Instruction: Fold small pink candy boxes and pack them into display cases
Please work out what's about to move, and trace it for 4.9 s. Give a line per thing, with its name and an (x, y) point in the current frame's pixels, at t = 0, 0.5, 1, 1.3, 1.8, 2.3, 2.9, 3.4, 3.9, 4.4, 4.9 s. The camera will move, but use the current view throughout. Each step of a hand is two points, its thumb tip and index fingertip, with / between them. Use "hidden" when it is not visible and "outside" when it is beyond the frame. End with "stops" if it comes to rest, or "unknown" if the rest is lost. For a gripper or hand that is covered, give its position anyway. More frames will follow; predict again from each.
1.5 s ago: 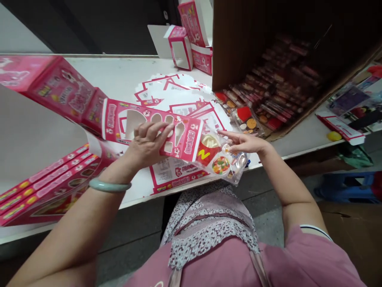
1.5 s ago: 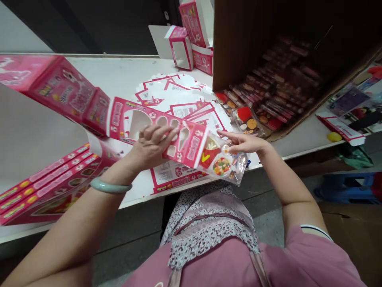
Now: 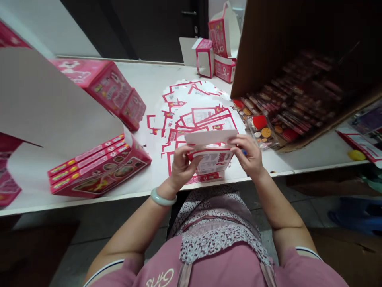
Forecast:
small pink candy box: (211, 158) (209, 163) (205, 161) (200, 153) (217, 151) (215, 159) (206, 142) (198, 162) (192, 167) (192, 169) (212, 156)
left hand: (199, 158)/(190, 150) (201, 164)/(199, 156) (200, 161)/(204, 155) (192, 153)/(188, 145) (203, 156)/(201, 146) (208, 159)/(218, 145) (176, 153)/(161, 141) (187, 164)/(183, 153) (185, 164)/(183, 160) (191, 169)/(184, 163) (203, 156)/(198, 150)
right hand: (234, 151)/(228, 147) (226, 157)/(228, 152) (226, 159)/(222, 154) (255, 156)/(254, 148) (260, 167)/(258, 171) (228, 161)/(222, 155) (245, 142)/(240, 143) (212, 149)/(212, 147) (209, 158)/(209, 156) (216, 166)/(209, 161) (258, 164)/(257, 166)

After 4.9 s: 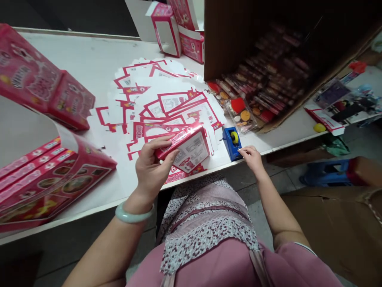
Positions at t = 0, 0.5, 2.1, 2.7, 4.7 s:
small pink candy box: (186, 149) (187, 149) outside outside outside
small pink candy box: (173, 170) (173, 170) (173, 170) (169, 168) (151, 116)
clear candy tray packet: (241, 113) (241, 113) (241, 113) (241, 113) (241, 124)
left hand: (177, 151)/(169, 144) (179, 152)/(169, 143) outside (164, 157)/(165, 151) (171, 139)/(163, 107)
right hand: (239, 149)/(239, 152) (241, 158)/(242, 163) (183, 158)/(181, 154) (195, 165)/(193, 164) (251, 120)/(250, 103)

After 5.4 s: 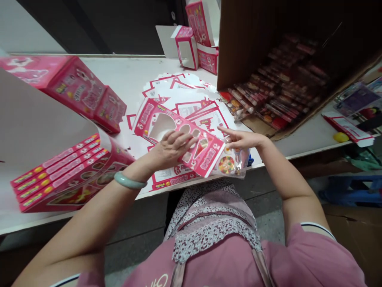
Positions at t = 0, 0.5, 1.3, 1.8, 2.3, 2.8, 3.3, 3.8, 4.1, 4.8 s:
small pink candy box: (178, 138) (172, 141) (198, 156) (191, 166) (186, 167) (189, 167) (189, 160) (183, 153) (204, 151) (202, 154)
clear candy tray packet: (236, 141) (227, 147) hidden hidden hidden hidden hidden hidden hidden hidden
left hand: (184, 148)/(193, 135) (191, 154)/(192, 134) (190, 159)/(181, 145) (186, 169)/(181, 161) (180, 167)/(182, 163) (191, 170)/(182, 164) (182, 163)/(175, 155) (172, 156)/(158, 148) (198, 153)/(188, 145) (196, 156)/(188, 150)

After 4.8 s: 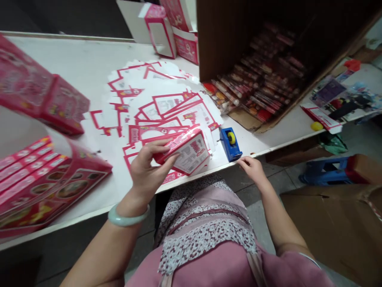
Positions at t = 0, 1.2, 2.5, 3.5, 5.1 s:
small pink candy box: (185, 151) (177, 152) (169, 163) (184, 154) (170, 193)
left hand: (178, 153)/(168, 148) (169, 153)/(154, 135) (157, 162)/(146, 158) (176, 160)/(177, 141) (153, 198)/(167, 174)
right hand: (237, 159)/(236, 163) (187, 119)/(191, 129) (210, 149)/(206, 136) (190, 153)/(184, 142) (163, 152)/(157, 157)

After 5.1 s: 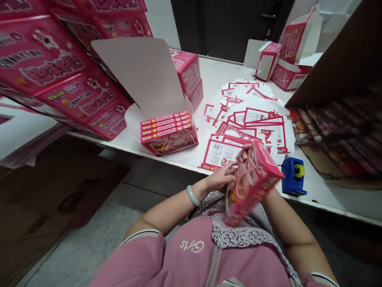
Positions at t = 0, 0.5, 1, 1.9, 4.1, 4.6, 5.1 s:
small pink candy box: (251, 182) (159, 93) (172, 113) (168, 110) stops
small pink candy box: (223, 155) (223, 155) (223, 155) (266, 131) (244, 117) (242, 124) (244, 133)
clear candy tray packet: hidden hidden hidden hidden (322, 138) (296, 169) (289, 164)
left hand: (234, 177)/(241, 166) (152, 98)/(148, 91) (182, 103)/(174, 101) (257, 138)/(264, 129) (238, 139)/(248, 108) (242, 140)/(258, 125) (245, 149)/(264, 135)
right hand: (253, 149)/(236, 149) (251, 160)/(247, 155) (245, 169)/(243, 163) (272, 137)/(288, 120) (339, 146)/(342, 130) (306, 158)/(297, 137) (299, 149)/(298, 132)

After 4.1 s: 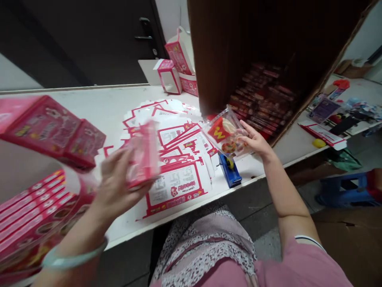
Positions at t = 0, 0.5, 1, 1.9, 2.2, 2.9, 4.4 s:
small pink candy box: (142, 155) (149, 161) (153, 170) (177, 185) (176, 190) (166, 205) (190, 183)
clear candy tray packet: (228, 134) (219, 174) (215, 171) hidden hidden hidden hidden
left hand: (150, 181)/(130, 149) (163, 174)/(165, 154) (171, 182)/(173, 163) (172, 191)/(147, 176) (156, 192)/(146, 179) (153, 212)/(158, 206) (181, 188)/(181, 174)
right hand: (238, 136)/(237, 121) (219, 161)/(208, 144) (213, 155)/(207, 139) (196, 176)/(189, 162) (199, 170)/(198, 159) (192, 197)/(184, 194) (205, 190)/(200, 185)

